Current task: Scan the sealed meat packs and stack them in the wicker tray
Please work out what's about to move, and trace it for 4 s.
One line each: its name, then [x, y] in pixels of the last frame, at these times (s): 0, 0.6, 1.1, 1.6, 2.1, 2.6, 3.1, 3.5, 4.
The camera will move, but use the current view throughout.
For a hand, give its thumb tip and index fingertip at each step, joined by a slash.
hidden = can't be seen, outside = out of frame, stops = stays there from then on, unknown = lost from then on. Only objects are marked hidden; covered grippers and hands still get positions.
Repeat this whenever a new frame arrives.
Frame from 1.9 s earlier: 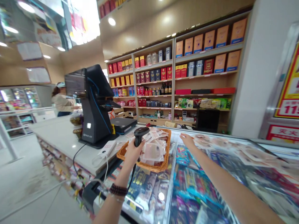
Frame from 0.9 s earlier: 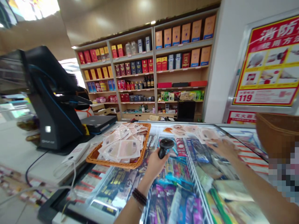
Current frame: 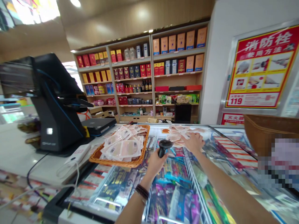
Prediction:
black handheld barcode scanner: [164, 147] [164, 145] [165, 146] [161, 142] [119, 128] [118, 131] [162, 135] [172, 147] [172, 147]
clear sealed meat pack: [188, 134] [183, 135] [179, 136] [178, 137] [143, 122] hidden hidden hidden hidden
clear sealed meat pack: hidden hidden hidden [196, 148] [196, 148] [196, 148] [194, 148] [193, 145] [188, 140]
left hand: [169, 153]/[165, 154] [168, 153]/[164, 154] [170, 154]/[166, 155] [165, 150]/[162, 149] [125, 134]/[122, 137] [125, 137]/[121, 140] [168, 142]/[163, 144] [178, 154]/[173, 155] [176, 156]/[173, 157]

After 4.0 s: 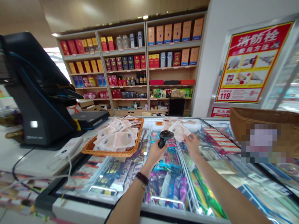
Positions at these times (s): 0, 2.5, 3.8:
black handheld barcode scanner: [165, 137] [157, 129] [162, 135]
left hand: [168, 145]/[165, 146] [161, 136]/[159, 137] [165, 143]/[162, 144]
right hand: [180, 133]/[187, 135] [176, 131]/[179, 132] [179, 132]/[179, 133]

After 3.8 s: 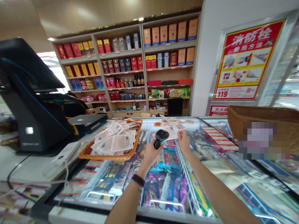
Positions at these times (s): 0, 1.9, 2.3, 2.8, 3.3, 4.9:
black handheld barcode scanner: [160, 137] hidden [115, 133] [160, 133] [161, 137] [90, 132]
clear sealed meat pack: [171, 132] [123, 122] hidden hidden hidden hidden
clear sealed meat pack: hidden hidden hidden [172, 135] [170, 131] [129, 117]
right hand: [178, 133]/[178, 133] [127, 117]/[128, 117] [158, 123]/[157, 126] [173, 136]/[179, 134] [174, 133]/[175, 133] [131, 115]/[134, 116]

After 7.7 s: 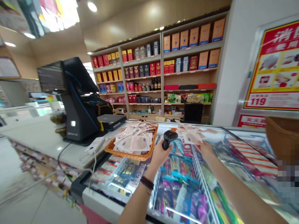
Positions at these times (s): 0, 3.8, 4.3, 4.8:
black handheld barcode scanner: hidden [179, 146] [177, 144] [164, 136]
right hand: [194, 136]/[199, 140] [191, 139]/[196, 141] [187, 139]/[192, 141] [188, 136]/[192, 137]

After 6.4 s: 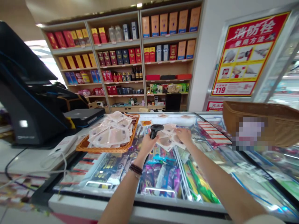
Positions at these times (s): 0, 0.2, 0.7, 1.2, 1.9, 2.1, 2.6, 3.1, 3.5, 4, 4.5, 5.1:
black handheld barcode scanner: [156, 129] [155, 133] [158, 133] [159, 132] [120, 124] [95, 128] [109, 131] [153, 126] [160, 132] [162, 132] [160, 130] [103, 122]
clear sealed meat pack: hidden [168, 128] [168, 124] [168, 125] [152, 114] [129, 115] hidden hidden hidden hidden hidden hidden
clear sealed meat pack: hidden hidden hidden hidden hidden hidden hidden [173, 135] [172, 127] [171, 126] [172, 124] [134, 111]
left hand: [160, 135]/[156, 137] [159, 139]/[156, 140] [163, 140]/[159, 141] [163, 139]/[160, 140] [126, 130]/[124, 132] [103, 134]/[100, 137] [115, 137]/[113, 139] [159, 132]/[155, 134] [165, 138]/[161, 139] [166, 139]/[163, 140] [165, 136]/[160, 138] [111, 127]/[108, 130]

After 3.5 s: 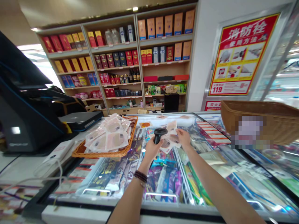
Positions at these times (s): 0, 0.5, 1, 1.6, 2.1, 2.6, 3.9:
black handheld barcode scanner: [159, 134] [161, 133] [159, 131] [100, 125] [94, 133] [144, 124] [164, 133]
clear sealed meat pack: [171, 128] [170, 127] [171, 125] [131, 114] [114, 123] hidden hidden
clear sealed meat pack: hidden hidden hidden hidden [175, 140] [175, 140] [180, 129]
left hand: [164, 140]/[160, 141] [165, 140]/[162, 142] [164, 137]/[160, 140] [108, 131]/[105, 133] [102, 137]/[98, 142] [150, 131]/[147, 133] [167, 141]/[165, 142]
right hand: [176, 129]/[174, 130] [174, 127]/[174, 130] [176, 126]/[175, 129] [138, 113]/[138, 116] [134, 126]/[132, 125] unknown

